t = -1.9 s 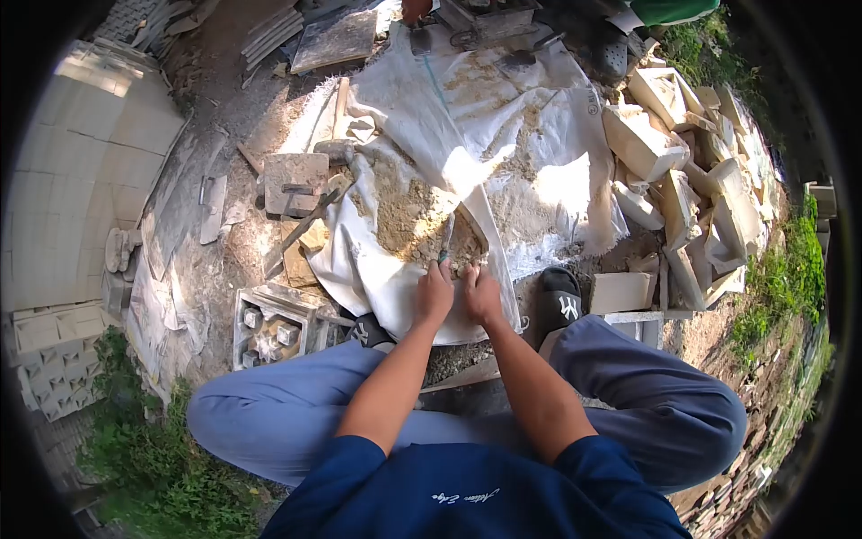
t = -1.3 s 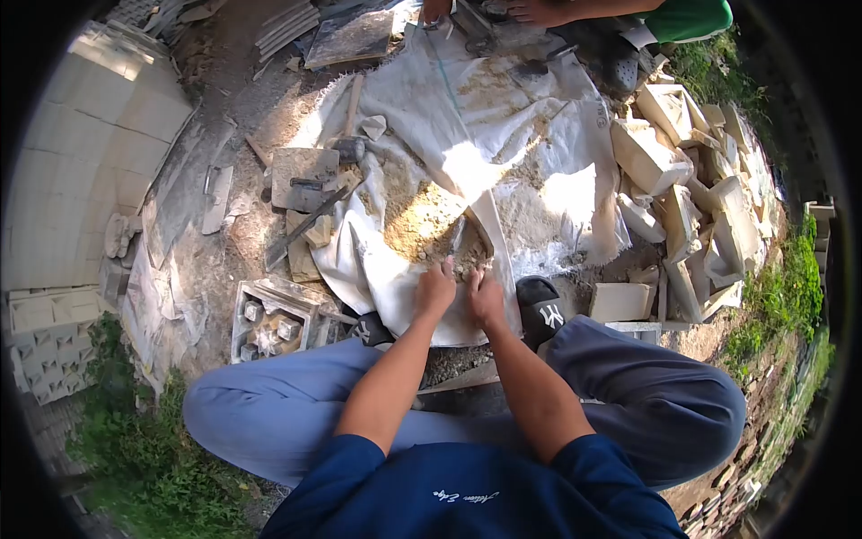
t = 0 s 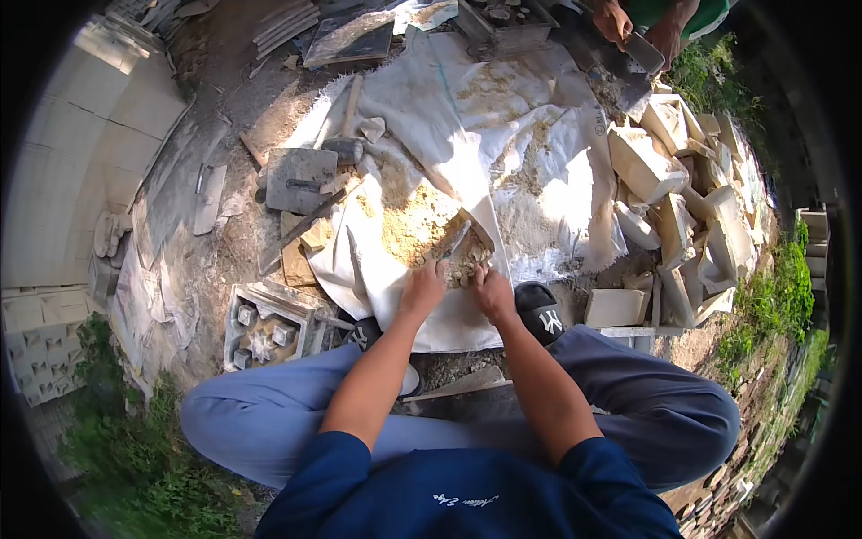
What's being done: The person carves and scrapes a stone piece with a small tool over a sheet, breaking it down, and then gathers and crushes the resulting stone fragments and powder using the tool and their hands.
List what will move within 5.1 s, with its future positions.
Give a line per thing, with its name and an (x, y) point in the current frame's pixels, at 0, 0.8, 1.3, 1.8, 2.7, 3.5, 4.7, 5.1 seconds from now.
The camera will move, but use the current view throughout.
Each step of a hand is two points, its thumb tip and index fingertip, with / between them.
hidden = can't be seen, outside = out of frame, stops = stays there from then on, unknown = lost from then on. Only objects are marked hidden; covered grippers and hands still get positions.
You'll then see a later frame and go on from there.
small green-handled metal trowel: (453, 244) (450, 238) (442, 237) (443, 230) (451, 236) (458, 251) (457, 239) (454, 239)
left hand: (446, 263)/(435, 269) (445, 257)/(438, 267) (436, 253)/(427, 260) (433, 249)/(421, 256) (434, 253)/(423, 256) (441, 265)/(429, 270) (439, 256)/(426, 259) (437, 258)/(427, 257)

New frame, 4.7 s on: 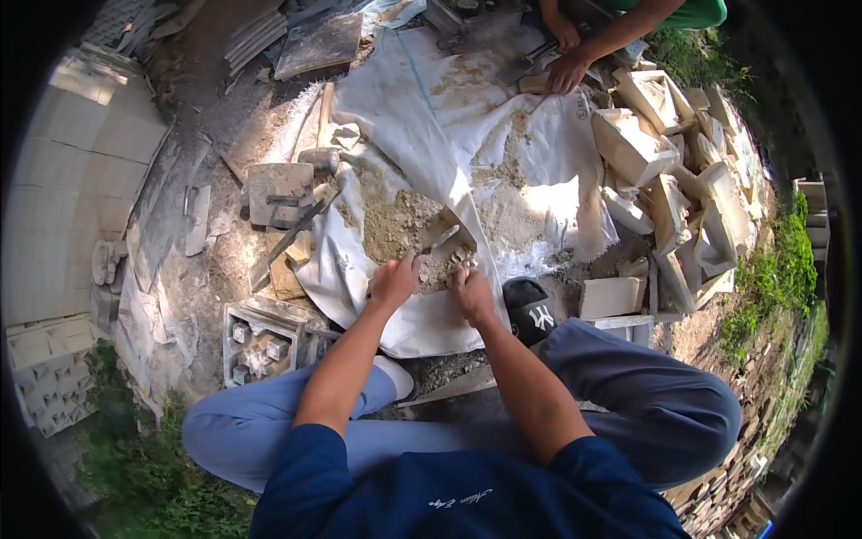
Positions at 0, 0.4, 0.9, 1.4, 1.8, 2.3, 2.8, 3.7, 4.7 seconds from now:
small green-handled metal trowel: (439, 241) (436, 242) (438, 244) (433, 246) (396, 226) (390, 229) (397, 236) (406, 241) (410, 238)
angular beige stone piece: (461, 230) (460, 230) (459, 227) (459, 229) (455, 206) (439, 203) (436, 230) (440, 228) (444, 233)
left hand: (422, 260)/(410, 263) (420, 262)/(410, 262) (421, 261)/(411, 266) (415, 261)/(407, 268) (385, 244)/(381, 259) (382, 250)/(383, 266) (391, 257)/(385, 270) (396, 263)/(386, 271) (402, 265)/(390, 273)
right hand: (459, 264)/(466, 279) (459, 266)/(465, 282) (458, 264)/(463, 282) (459, 265)/(464, 280) (454, 247)/(462, 263) (447, 232)/(461, 245) (444, 268)/(456, 276) (445, 263)/(454, 283) (445, 263)/(455, 284)

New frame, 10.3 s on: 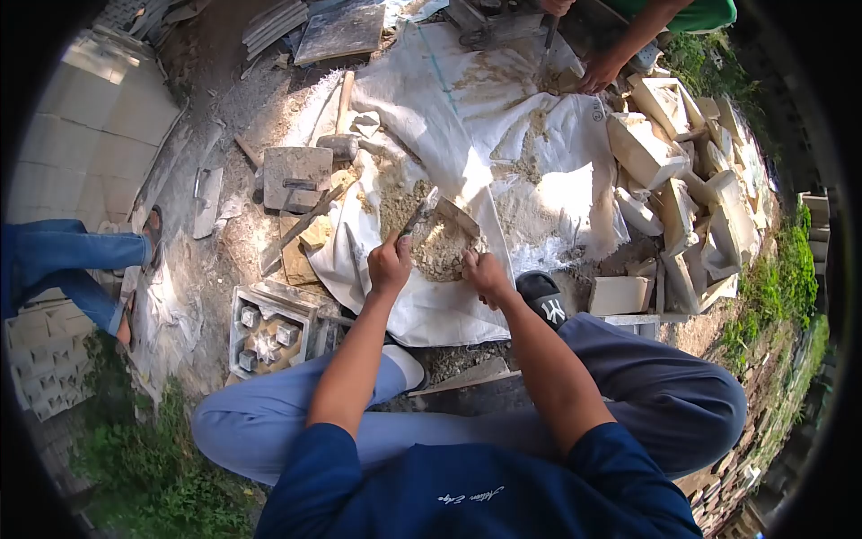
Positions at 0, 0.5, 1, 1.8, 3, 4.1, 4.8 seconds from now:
small green-handled metal trowel: (418, 216) (427, 216) (416, 211) (426, 232) (421, 218) (418, 222) (433, 241)
left hand: (408, 236)/(403, 242) (416, 235)/(411, 247) (411, 233)/(403, 239) (414, 253)/(402, 259) (415, 238)/(406, 248) (407, 240)/(402, 244) (421, 258)/(408, 270)

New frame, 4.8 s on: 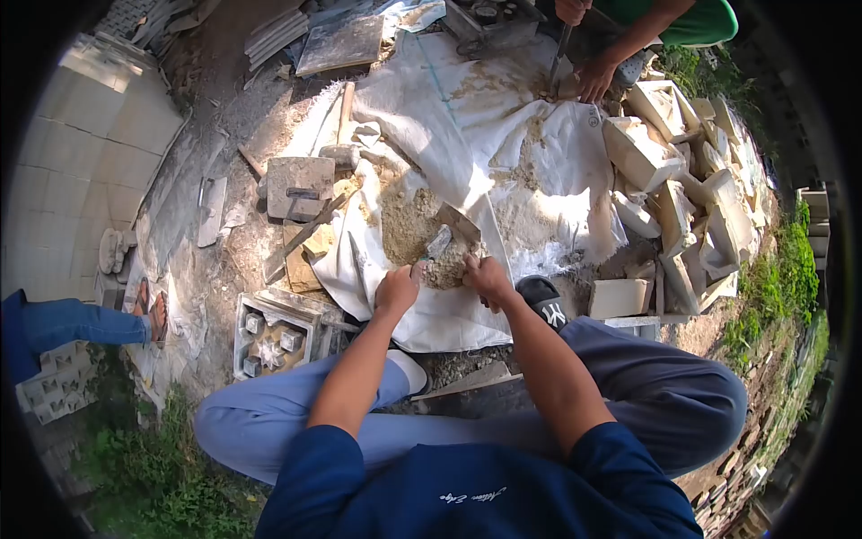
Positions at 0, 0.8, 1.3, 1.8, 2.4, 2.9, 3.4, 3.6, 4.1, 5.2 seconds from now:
small green-handled metal trowel: (434, 248) (427, 229) (426, 240) (434, 249) (452, 251) (454, 254) (446, 249) (444, 237) (439, 241) (438, 242)
angular beige stone piece: (461, 225) (461, 226) (482, 218) (468, 235) (472, 234) stops
left hand: (422, 265)/(409, 277) (422, 251)/(412, 257) (413, 265)/(403, 277) (418, 270)/(405, 281) (435, 277)/(425, 284) (437, 275)/(426, 280) (430, 271)/(417, 277) (434, 261)/(425, 262) (431, 269)/(421, 275) (427, 264)/(416, 267)
right hand: (467, 258)/(477, 285) (465, 256)/(474, 285) (485, 254)/(490, 278) (463, 269)/(466, 293) stops

